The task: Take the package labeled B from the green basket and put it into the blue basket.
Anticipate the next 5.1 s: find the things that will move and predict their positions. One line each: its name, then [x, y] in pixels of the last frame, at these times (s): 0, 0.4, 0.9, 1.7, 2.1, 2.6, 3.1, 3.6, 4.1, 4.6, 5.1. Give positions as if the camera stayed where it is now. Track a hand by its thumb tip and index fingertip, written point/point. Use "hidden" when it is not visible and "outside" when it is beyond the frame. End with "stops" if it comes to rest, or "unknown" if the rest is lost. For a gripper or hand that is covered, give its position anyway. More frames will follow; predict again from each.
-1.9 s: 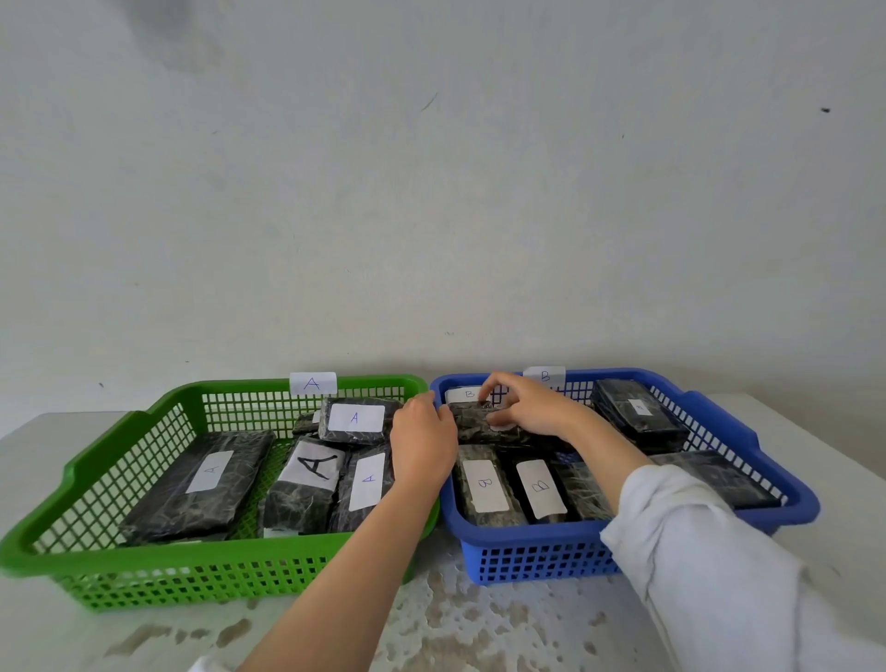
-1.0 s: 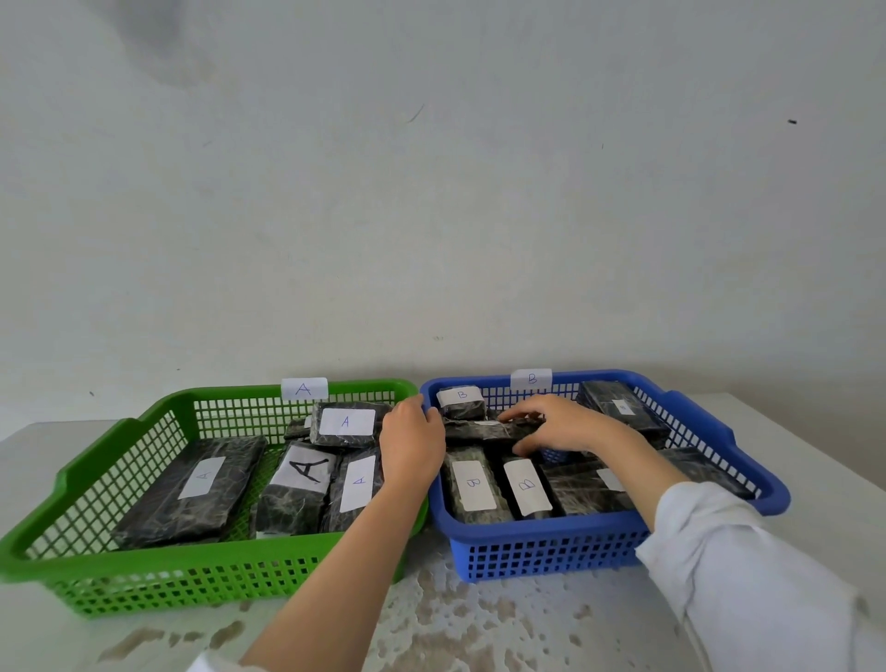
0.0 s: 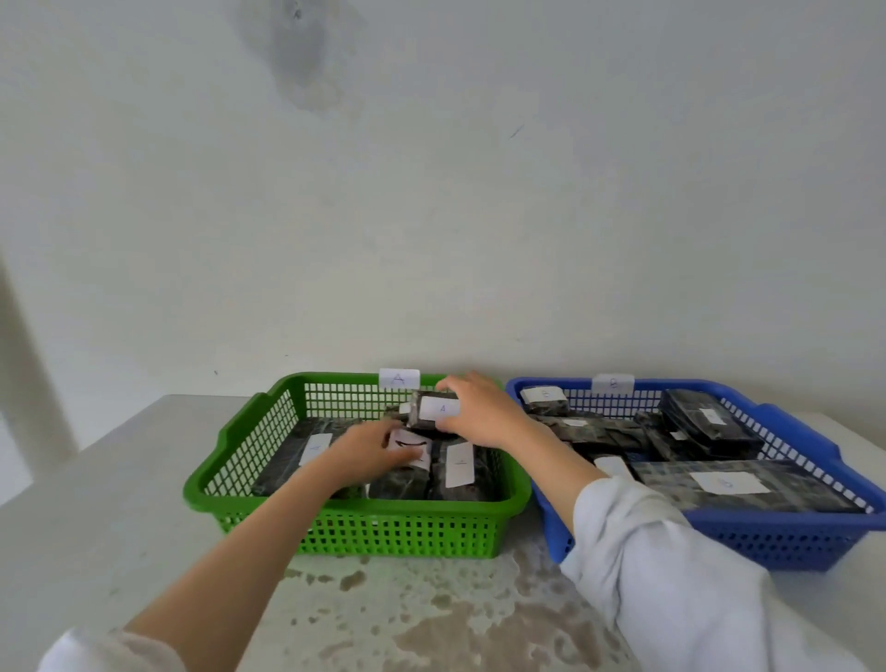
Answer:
thick black package with large bold A: [401, 464] [405, 467] [327, 393] [311, 416] [311, 416] [324, 411] [338, 406] [315, 382] [305, 429] [297, 432] [317, 423]
thick black package with small blue A: [438, 412] [442, 399] [454, 366] [448, 359] [459, 360] [437, 371] [382, 387] [371, 437] [342, 425] stops
small flat black package labeled A: hidden hidden hidden [302, 509] [302, 509] [302, 509] [302, 509] [302, 509] [302, 509] [303, 492] [409, 373]
left hand: [422, 446]/[404, 420] [421, 463]/[391, 427] [328, 389]/[304, 374] [405, 428]/[406, 391] [407, 410]/[409, 395] [383, 424]/[393, 403] [343, 422]/[337, 383] [330, 384]/[310, 350] [305, 388]/[296, 370] [249, 407]/[256, 397] [339, 437]/[322, 396]
right hand: [435, 418]/[436, 381] [439, 411]/[448, 387] [450, 355]/[464, 352] [444, 345]/[459, 345] [459, 345]/[470, 345] [436, 356]/[449, 361] [378, 371]/[406, 378] [364, 436]/[395, 433] [321, 472]/[343, 483] [317, 473]/[320, 479] [436, 367]/[428, 374]

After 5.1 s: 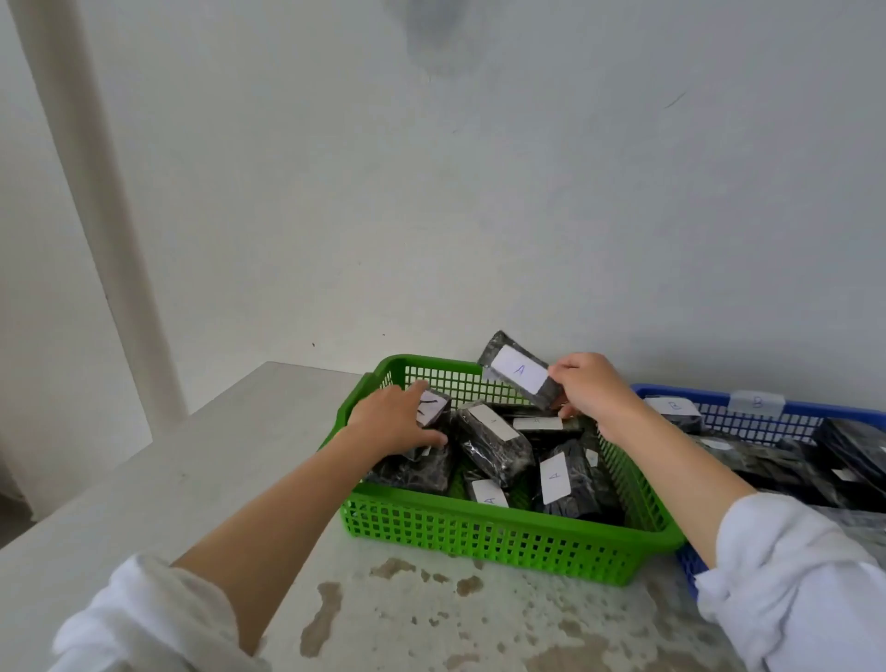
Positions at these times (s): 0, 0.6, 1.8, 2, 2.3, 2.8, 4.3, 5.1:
thick black package with large bold A: [428, 413] [426, 397] [409, 397] stops
thick black package with small blue A: [491, 441] [491, 441] [473, 406] [467, 405] [460, 410] [454, 412] [454, 400] [454, 400]
small flat black package labeled A: [521, 369] [512, 377] [558, 361] [553, 368] [543, 377] [532, 379] [426, 460] [426, 460]
slim black package labeled A: [487, 492] [487, 492] [487, 492] [487, 492] [487, 492] [487, 492] [487, 492] [466, 420]
left hand: [444, 428]/[423, 382] [442, 411]/[418, 376] [487, 395]/[475, 357] [478, 390]/[462, 371] [469, 388]/[455, 369] [467, 373]/[449, 368] [364, 388]/[371, 368] [364, 390]/[371, 368]
right hand: [553, 366]/[543, 373] [536, 384]/[532, 373] [582, 374]/[577, 362] [578, 379]/[572, 368] [566, 383]/[562, 373] [557, 384]/[552, 375] [446, 451]/[456, 442] [494, 420]/[479, 386]

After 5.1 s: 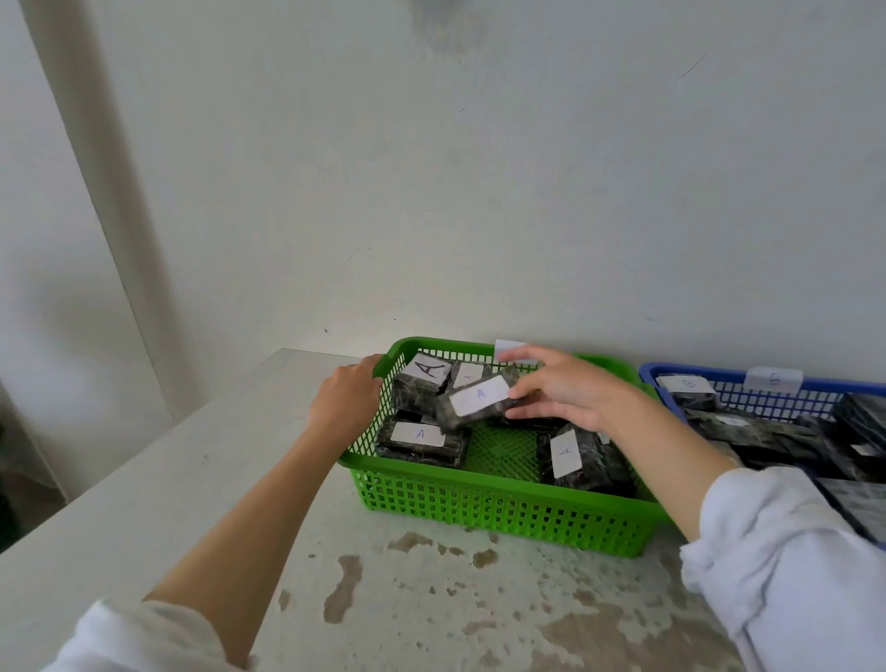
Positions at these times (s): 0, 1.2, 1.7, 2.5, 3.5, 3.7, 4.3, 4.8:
wide black package labeled A: [576, 459] [576, 459] [564, 464] [647, 347] [646, 351] [650, 346] [631, 355] [617, 354]
slim black package labeled A: [479, 398] [545, 400] [541, 404] [537, 404] [523, 470] [523, 470] [537, 470] [502, 382]
slim black package labeled A: hidden hidden hidden hidden [568, 396] [561, 374] [562, 456] [516, 369]
left hand: [377, 371]/[383, 350] [533, 374]/[530, 358] [535, 385]/[544, 376] [535, 389]/[532, 383] [558, 414]/[557, 384] [555, 392]/[546, 368] [545, 480]/[547, 442] [526, 390]/[510, 375]
right hand: [506, 398]/[491, 365] [582, 397]/[588, 388] [561, 456]/[592, 434] [675, 318]/[682, 320] [671, 320]/[679, 321] [676, 315]/[685, 317] [655, 322]/[667, 321] [655, 343]/[667, 308]

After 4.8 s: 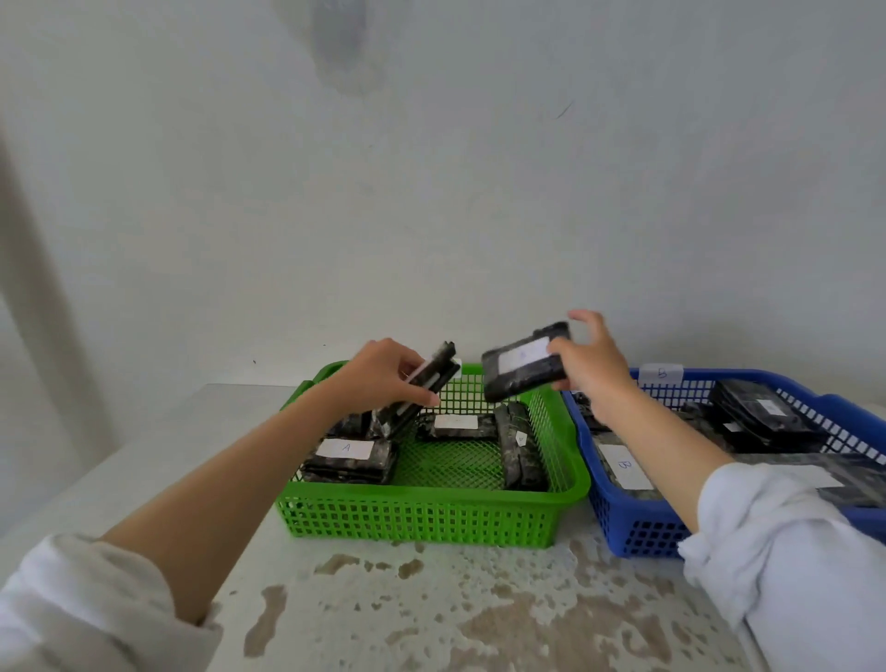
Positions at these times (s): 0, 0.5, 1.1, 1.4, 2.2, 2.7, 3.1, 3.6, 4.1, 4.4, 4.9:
wide black package labeled A: [526, 362] [456, 458] [454, 467] [454, 467] [454, 467] [454, 467] [454, 467] [454, 467] [454, 467] [454, 467] [447, 445]
slim black package labeled A: [422, 396] [407, 381] [434, 363] [427, 366] [427, 360] [433, 364] [434, 370] [438, 367] [434, 376] [434, 376] [420, 367]
slim black package labeled A: [415, 382] [399, 367] [426, 348] [418, 355] [417, 350] [423, 353] [422, 360] [425, 361] [422, 364] [420, 362] [406, 360]
slim black package with white label: [457, 425] [457, 425] [455, 423] [455, 421] [454, 425] [453, 422] [453, 424] [453, 418] [471, 409] [459, 445] [452, 426]
left hand: [441, 402]/[428, 389] [424, 387]/[412, 366] [449, 369]/[437, 356] [442, 375]/[430, 360] [442, 370]/[422, 358] [446, 376]/[428, 360] [447, 383]/[424, 364] [451, 383]/[424, 378] [448, 386]/[423, 375] [448, 382]/[421, 377] [432, 378]/[409, 369]
right hand: [553, 349]/[562, 318] [465, 467]/[489, 436] [469, 439]/[476, 415] [471, 428]/[466, 410] [458, 418]/[461, 404] [469, 430]/[474, 415] [464, 434]/[476, 408] [466, 424]/[474, 408] [475, 415]/[502, 406] [471, 462]/[476, 432] [456, 456]/[448, 406]

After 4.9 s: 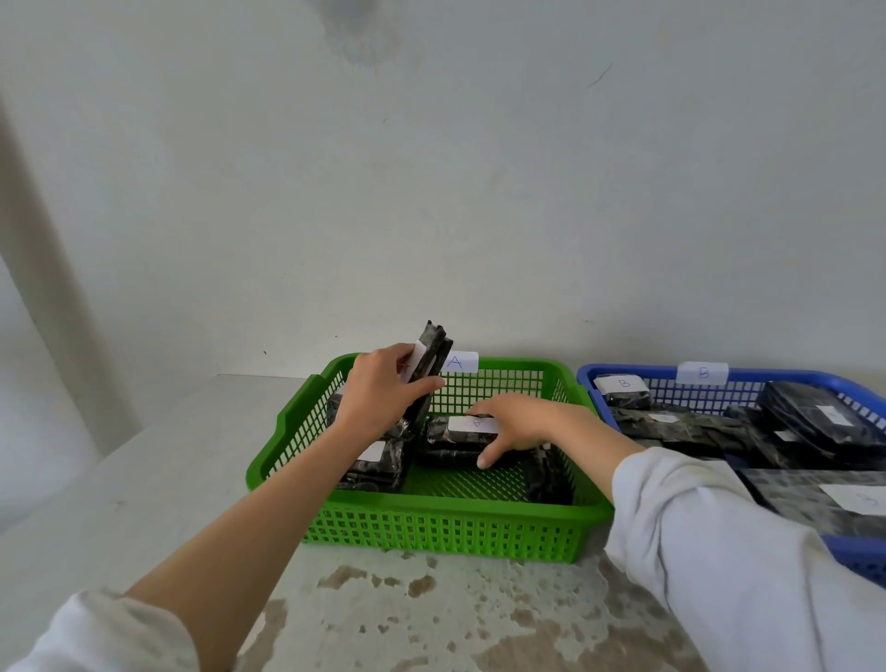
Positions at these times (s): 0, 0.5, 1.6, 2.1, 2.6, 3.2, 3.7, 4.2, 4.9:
wide black package labeled A: [464, 448] [462, 425] hidden [469, 426] stops
slim black package labeled A: [433, 370] [427, 366] [521, 405] [503, 368] [472, 396] stops
slim black package labeled A: [419, 358] [414, 356] [486, 372] [449, 353] [465, 368] [479, 399] [448, 393] [528, 421] [508, 438]
slim black package with white label: [469, 428] [466, 411] hidden [472, 406] stops
left hand: [448, 378]/[423, 367] [442, 377]/[411, 366] [523, 394]/[485, 388] [472, 349]/[451, 359] [488, 379]/[459, 358] [363, 360]/[345, 346] [300, 399]/[308, 384] stops
right hand: [473, 461]/[465, 405] [461, 436]/[465, 383] [534, 372]/[524, 359] [527, 383]/[515, 355] [501, 347]/[510, 365] [518, 378]/[507, 370] [485, 372]/[484, 362] [523, 372]/[514, 379] [493, 457]/[499, 421]

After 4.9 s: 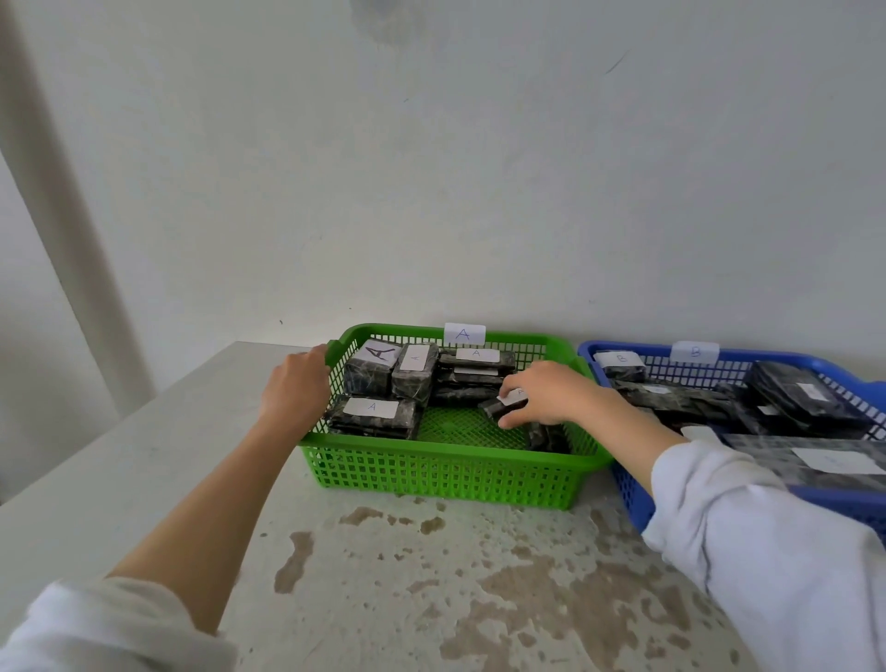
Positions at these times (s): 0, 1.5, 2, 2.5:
slim black package labeled A: [509, 403] [534, 423] [532, 418] [544, 396]
left hand: [318, 360]/[325, 349] [522, 458]/[510, 464] stops
right hand: [496, 420]/[501, 389] [529, 428]/[512, 420] [543, 398]/[519, 396] [564, 394]/[559, 386]

